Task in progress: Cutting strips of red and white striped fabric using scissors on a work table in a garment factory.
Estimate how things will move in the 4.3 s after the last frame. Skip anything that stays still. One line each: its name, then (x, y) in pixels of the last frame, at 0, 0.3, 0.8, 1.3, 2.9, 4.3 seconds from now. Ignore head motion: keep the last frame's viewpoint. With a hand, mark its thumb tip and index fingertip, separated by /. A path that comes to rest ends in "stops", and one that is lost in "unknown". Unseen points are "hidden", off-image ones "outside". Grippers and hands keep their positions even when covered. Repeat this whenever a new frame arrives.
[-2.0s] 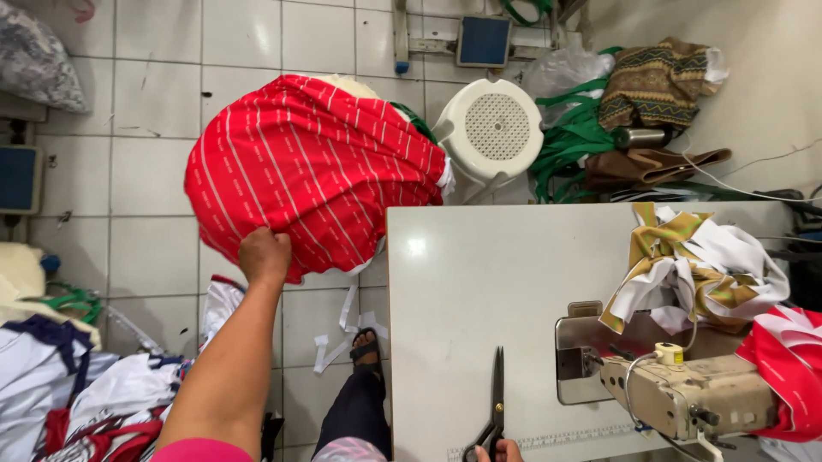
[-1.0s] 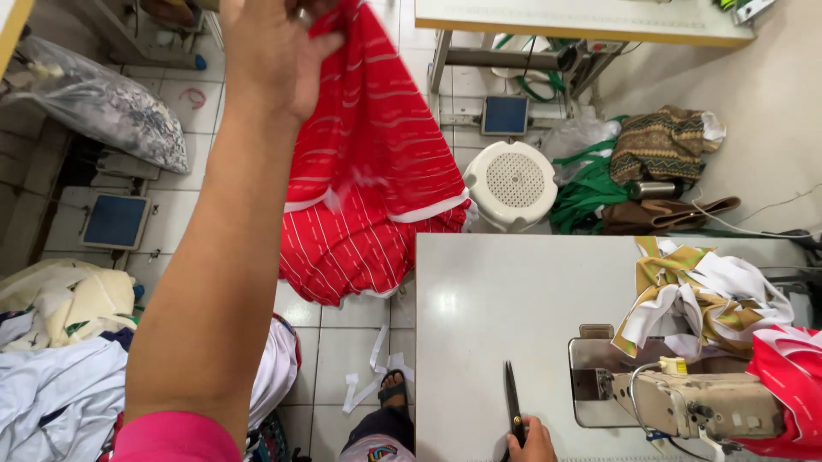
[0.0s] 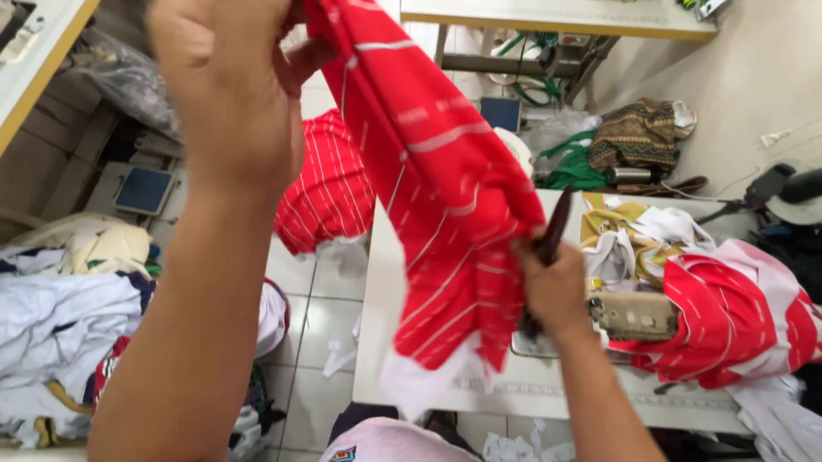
black tailor scissors: (551, 241) (565, 225) (543, 260) (484, 338) hidden (578, 381)
red fabric panel with white stripes: (450, 193) (490, 297) (490, 295) (482, 295) (412, 38) (401, 268)
left hand: outside/(277, 41) (427, 239)/(416, 224) (462, 375)/(476, 339) (434, 360)/(429, 319) (1, 3)/(57, 28) (388, 368)/(380, 316)
right hand: (510, 243)/(518, 245) (541, 240)/(542, 234) (523, 274)/(522, 267) (475, 348)/(482, 356) (787, 175)/(790, 193) (576, 387)/(587, 372)

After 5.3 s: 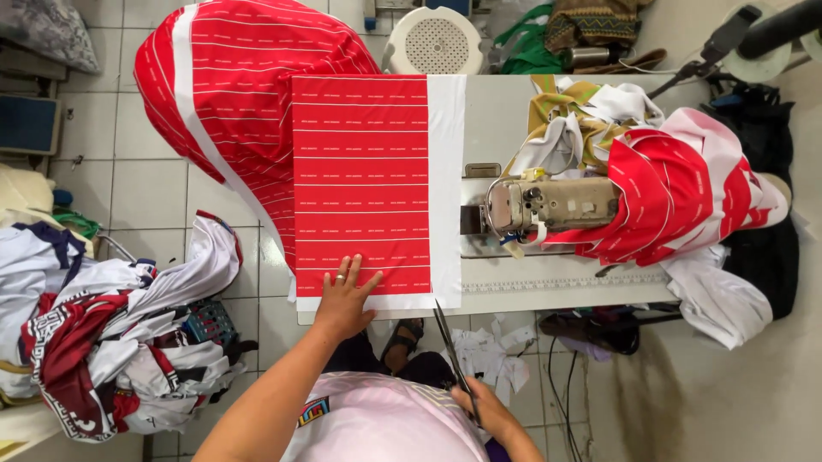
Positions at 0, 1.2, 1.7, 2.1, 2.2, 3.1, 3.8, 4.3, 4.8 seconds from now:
black tailor scissors: (453, 359) (423, 263) (422, 227) (424, 193) (421, 182) (420, 140) (449, 284) (414, 324) (416, 324)
red fabric panel with white stripes: (340, 186) (340, 186) (340, 186) (340, 186) (340, 186) (340, 186) (346, 215) (351, 208) (350, 208)
left hand: (376, 312)/(381, 272) (362, 319)/(372, 275) (364, 308)/(370, 267) (365, 293)/(366, 255) (366, 293)/(366, 255) (360, 287)/(349, 246) (356, 389)/(357, 391) (353, 329)/(353, 294) (367, 343)/(367, 304)
right hand: (451, 387)/(459, 382) (399, 280)/(425, 287) (401, 241)/(421, 260) (401, 202)/(421, 220) (399, 188)/(414, 209) (399, 154)/(424, 171) (434, 308)/(450, 323) (394, 345)/(415, 341) (403, 345)/(419, 366)

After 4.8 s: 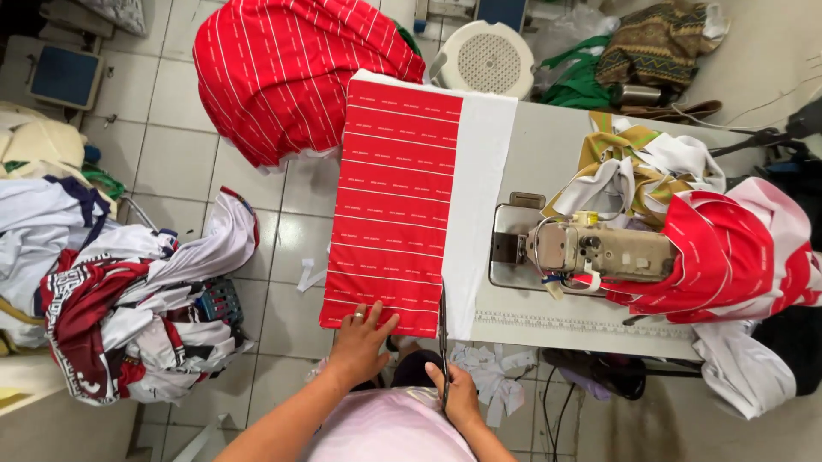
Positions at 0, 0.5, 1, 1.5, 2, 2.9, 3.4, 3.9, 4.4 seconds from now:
black tailor scissors: (443, 344) (446, 294) (443, 237) (444, 184) (442, 124) (491, 332) (462, 302) (460, 287) (514, 290)
red fabric panel with white stripes: (392, 212) (392, 212) (392, 212) (392, 212) (392, 212) (392, 212) (396, 218) (435, 220) (451, 209)
wide white fabric strip: hidden hidden hidden (447, 148) (447, 148) (481, 287) hidden hidden hidden
left hand: (390, 354)/(395, 315) (393, 321)/(394, 281) (387, 313)/(395, 276) (384, 291)/(391, 271) (386, 289)/(393, 268) (389, 299)/(394, 273) (427, 221)/(416, 225) (439, 179)/(428, 165) (455, 169)/(443, 128)
right hand: (429, 363)/(442, 387) (428, 309)/(432, 322) (421, 249)/(435, 267) (420, 195)/(434, 215) (423, 129)/(437, 155) (475, 342)/(489, 327) (446, 334)/(449, 326) (440, 312)/(445, 302) (498, 317)/(511, 310)

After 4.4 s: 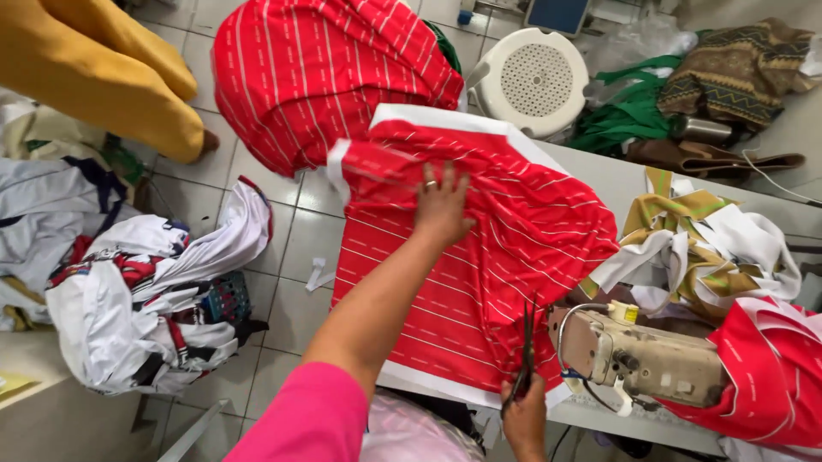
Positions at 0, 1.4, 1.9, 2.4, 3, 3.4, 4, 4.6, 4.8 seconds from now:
black tailor scissors: (527, 355) hidden hidden (475, 370) (373, 405) (352, 394) (366, 328) (382, 264) (387, 251)
red fabric panel with white stripes: (469, 263) (495, 254) stops
left hand: (479, 221)/(471, 174) (464, 278)/(456, 228) (167, 292)/(130, 298) (189, 309)/(160, 290) (330, 381)/(345, 338) (321, 387)/(341, 344) (312, 395)/(336, 347) (318, 388)/(334, 343) (325, 387)/(339, 340)

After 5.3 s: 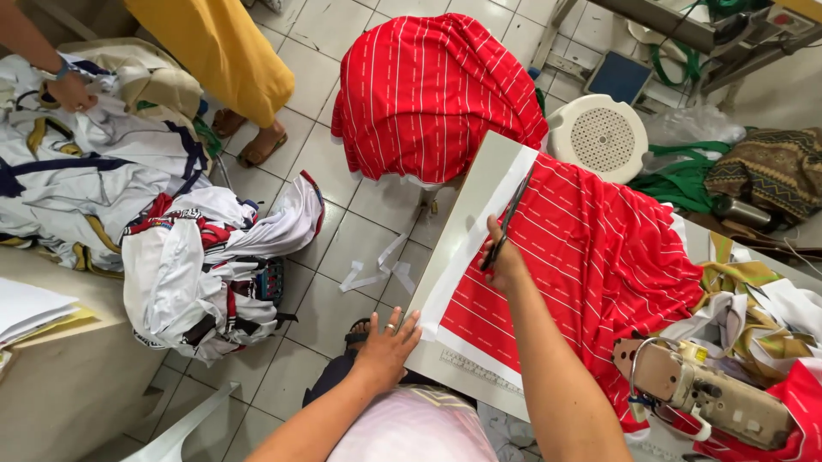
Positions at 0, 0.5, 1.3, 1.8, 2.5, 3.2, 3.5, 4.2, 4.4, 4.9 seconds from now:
black tailor scissors: (506, 222) (501, 263) outside (501, 423) (503, 365) (505, 294) (507, 262) (512, 189) (513, 173) (518, 268)
red fabric panel with white stripes: (578, 276) (578, 276) (575, 297) (581, 284) stops
narrow white fabric strip: hidden hidden hidden hidden hidden hidden hidden (488, 232) (488, 232) (472, 250)
left hand: (405, 370)/(420, 329) (399, 375)/(414, 349) (441, 414)/(460, 385) (452, 416)/(480, 389) (462, 401)/(478, 387) (462, 369)/(486, 358) (455, 343)/(483, 321) (457, 329)/(483, 318) (454, 330)/(484, 317) (430, 333)/(450, 316)
right hand: (493, 215)/(489, 247) (496, 306)/(513, 294) outside (492, 452)/outside (482, 383)/(499, 398) (485, 313)/(501, 330) (488, 278)/(501, 296) (495, 205)/(504, 222) (497, 181)/(503, 204) (510, 299)/(518, 290)

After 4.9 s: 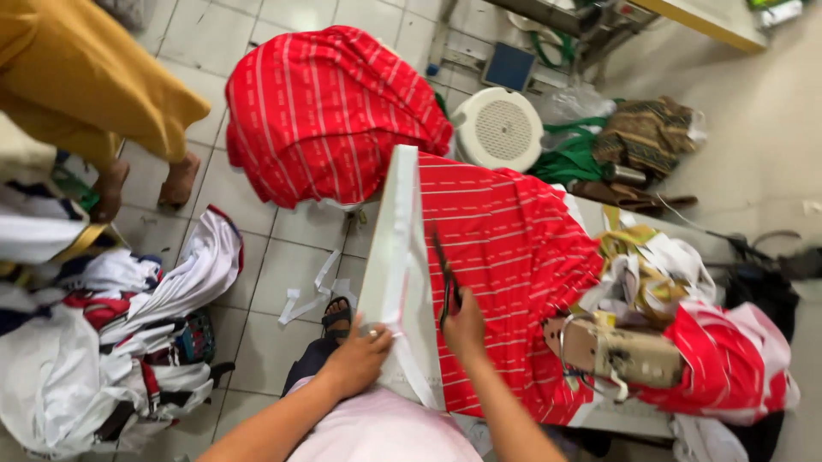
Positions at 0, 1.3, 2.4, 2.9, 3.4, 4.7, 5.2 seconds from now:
black tailor scissors: (448, 280) outside outside (507, 296) (505, 336) outside (364, 443)
red fabric panel with white stripes: (507, 276) (453, 350) (522, 226) (485, 273) (485, 272) (483, 282) (483, 282)
left hand: (376, 364)/(393, 341) (346, 230)/(356, 230) (451, 297)/(441, 263) (415, 375)/(410, 381) (384, 385)/(400, 354) (350, 436)/(363, 395) (335, 440)/(356, 400)
right hand: (446, 312)/(452, 301) outside (795, 380)/(816, 377) (507, 341)/(513, 326) (510, 381)/(516, 362) outside outside

